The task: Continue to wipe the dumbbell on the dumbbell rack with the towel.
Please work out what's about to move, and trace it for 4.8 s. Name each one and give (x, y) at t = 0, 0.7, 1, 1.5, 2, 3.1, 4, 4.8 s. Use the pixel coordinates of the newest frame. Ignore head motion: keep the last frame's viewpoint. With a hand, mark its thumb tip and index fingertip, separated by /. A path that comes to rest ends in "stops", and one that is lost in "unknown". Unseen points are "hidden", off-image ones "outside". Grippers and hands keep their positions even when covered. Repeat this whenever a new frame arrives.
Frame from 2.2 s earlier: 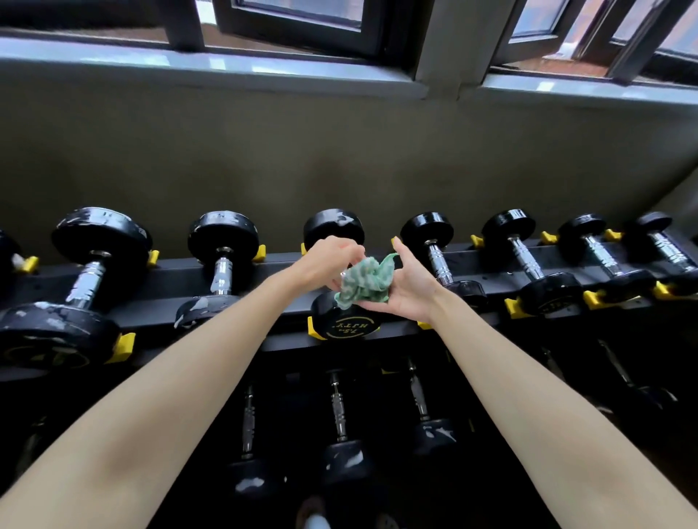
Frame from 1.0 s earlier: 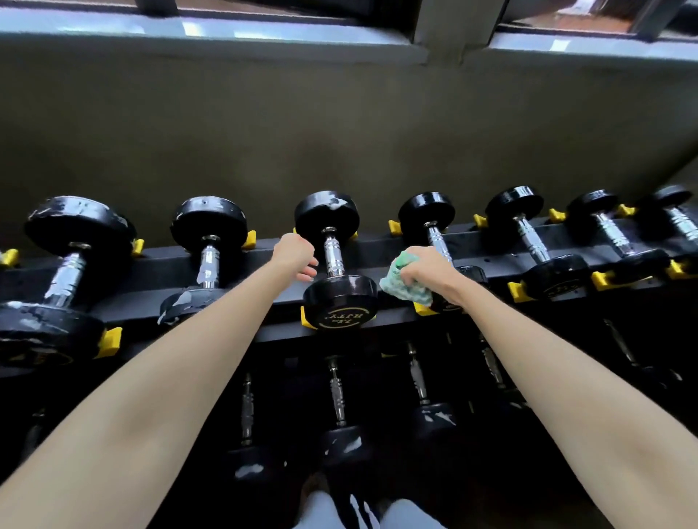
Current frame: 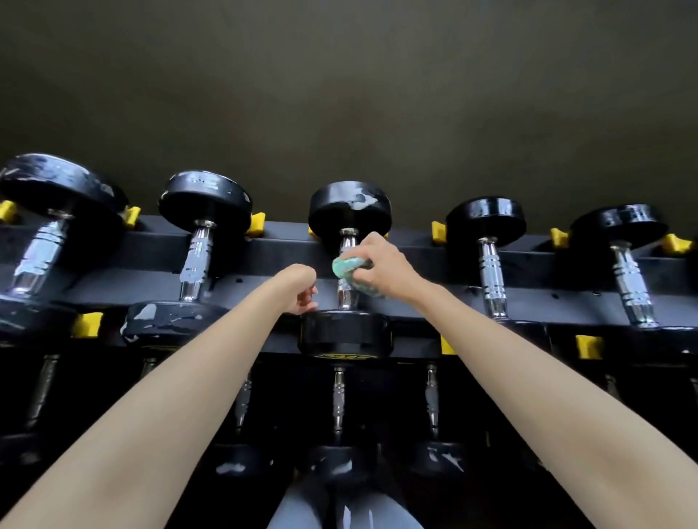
green striped towel: (352, 272) (404, 313) (399, 259) (352, 269) (394, 291) (396, 224) (367, 199) (415, 224)
left hand: (306, 288)/(315, 292) (312, 283)/(317, 283) (319, 266)/(322, 272) (312, 278)/(317, 280) (308, 251)/(302, 246) (327, 218)/(323, 186) (283, 228)/(277, 203) (414, 221)/(408, 235)
right hand: (348, 271)/(335, 262) (391, 305)/(377, 307) (400, 261)/(397, 249) (356, 272)/(339, 258) (388, 290)/(380, 291) (397, 220)/(389, 211) (379, 223)/(364, 232) (429, 225)/(422, 192)

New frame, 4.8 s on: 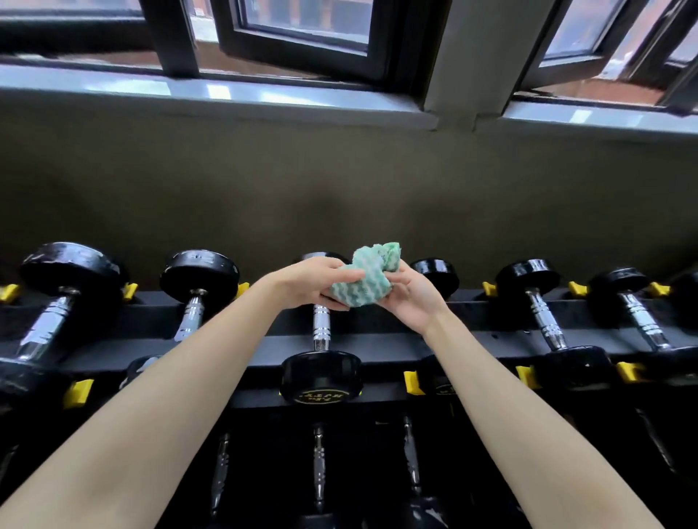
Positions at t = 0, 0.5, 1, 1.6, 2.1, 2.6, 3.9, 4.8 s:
green striped towel: (366, 276) (377, 280) (391, 292) (379, 295) (366, 291) (358, 283) (314, 334) (329, 301)
left hand: (365, 273)/(363, 284) (359, 260)/(367, 257) (393, 289)/(406, 270) (331, 310)/(316, 307) (322, 314)/(316, 305) (327, 313)/(320, 303) (271, 336)/(283, 335) (284, 329)/(295, 329)
right hand: (377, 277)/(369, 253) (398, 300)/(379, 281) (399, 274)/(380, 276) (381, 290)/(386, 288) (367, 287)/(373, 284) (358, 281)/(360, 272) (318, 342)/(303, 336) (328, 296)/(323, 286)

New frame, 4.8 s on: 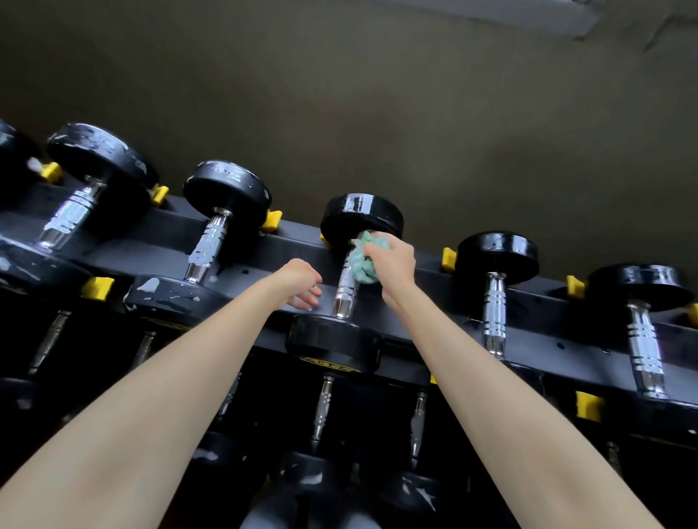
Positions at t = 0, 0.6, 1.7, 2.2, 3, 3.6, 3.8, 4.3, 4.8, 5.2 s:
green striped towel: (365, 257) (349, 302) (255, 320) (226, 308) (114, 280) (135, 308) (177, 309) (191, 298) (165, 264) (131, 244)
left hand: (307, 277)/(320, 279) (278, 279)/(294, 280) (123, 275)/(143, 273) (118, 287)/(137, 290) (88, 281)/(115, 280) (106, 282)/(127, 284) (102, 291)/(131, 283) (106, 272)/(139, 266) (123, 243)/(144, 245) (77, 181)/(76, 187)
right hand: (365, 251)/(363, 237) (345, 305)/(334, 304) (254, 327)/(259, 304) (226, 314)/(230, 286) (113, 280)/(109, 271) (137, 346)/(139, 342) (174, 355)/(177, 354) (206, 282)/(190, 272) (198, 259)/(179, 236) (167, 272)/(176, 270)

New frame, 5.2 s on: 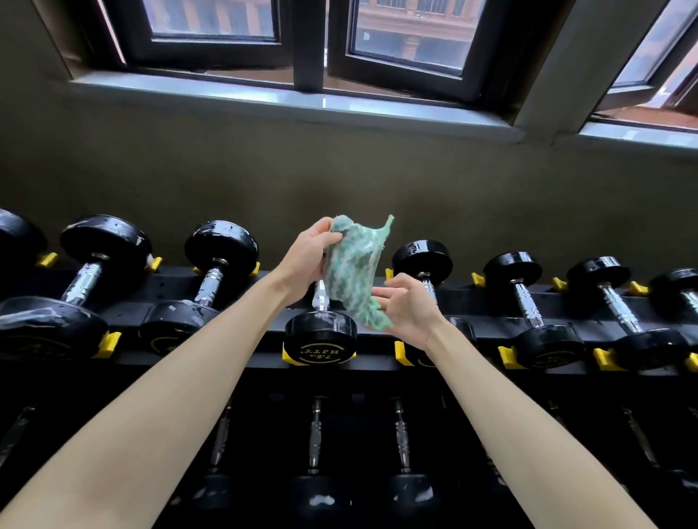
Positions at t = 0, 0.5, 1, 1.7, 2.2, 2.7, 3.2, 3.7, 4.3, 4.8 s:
green striped towel: (357, 270) (358, 280) (356, 276) (390, 277) (331, 302) (326, 271) (312, 290) (363, 306) (358, 281) (366, 281)
left hand: (340, 235)/(352, 235) (346, 275)/(353, 249) (342, 271)/(335, 263) (324, 246)/(328, 242) (289, 303)/(285, 308) (281, 308)/(290, 312) (276, 309)/(284, 313) (282, 305)/(290, 307) (337, 267)/(334, 269) (361, 273)/(378, 271)
right hand: (376, 285)/(357, 293) (372, 279)/(366, 267) (373, 268)/(376, 274) (390, 266)/(386, 263) (330, 292)/(323, 290) (326, 277)/(316, 271) (310, 305)/(311, 313) (366, 302)/(362, 304) (375, 276)/(362, 271) (378, 257)/(358, 264)

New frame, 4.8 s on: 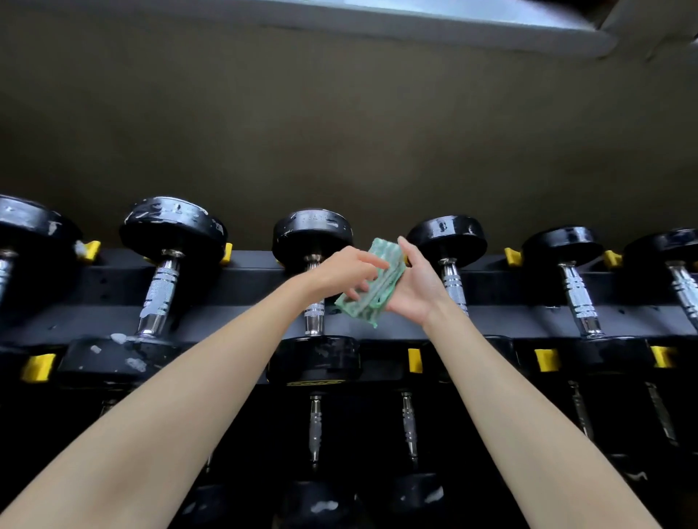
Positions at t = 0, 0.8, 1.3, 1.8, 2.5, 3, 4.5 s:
green striped towel: (374, 281) (335, 306) (313, 320) (331, 342) (391, 328) (375, 263) (337, 226)
left hand: (366, 275)/(390, 267) (268, 270)/(274, 257) (253, 280)/(264, 283) (266, 313)/(275, 316) (302, 288)/(298, 303) (323, 283)/(313, 278) (331, 289)/(312, 289)
right hand: (390, 246)/(362, 255) (337, 315)/(325, 290) (329, 331)/(317, 330) (355, 365)/(313, 346) (403, 322)/(404, 313) (385, 253)/(381, 252) (341, 203)/(335, 220)

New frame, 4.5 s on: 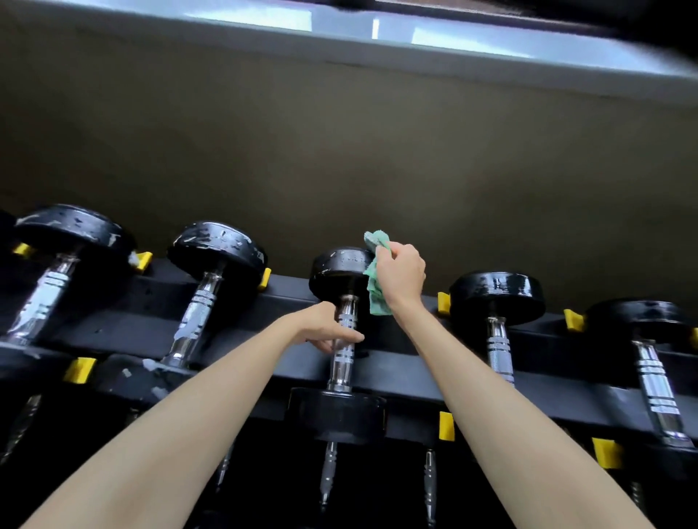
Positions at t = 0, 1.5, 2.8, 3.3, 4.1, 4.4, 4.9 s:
green striped towel: (377, 270) (387, 274) (214, 338) (260, 395) (235, 383) (222, 392) (118, 357)
large black dumbbell with chrome handle: (195, 317) (195, 317) (195, 317) (182, 318) (178, 316) (172, 320) (166, 323)
left hand: (364, 336)/(344, 331) (311, 331)/(315, 322) (144, 322)/(163, 301) (112, 397)/(141, 366) (98, 406)/(129, 350) (98, 404)/(128, 354) (93, 410)/(121, 353)
right hand: (386, 247)/(376, 264) (389, 324)/(378, 310) (197, 355)/(209, 323) (251, 412)/(272, 385) (229, 399)/(232, 376) (228, 412)/(213, 390) (146, 382)/(147, 341)

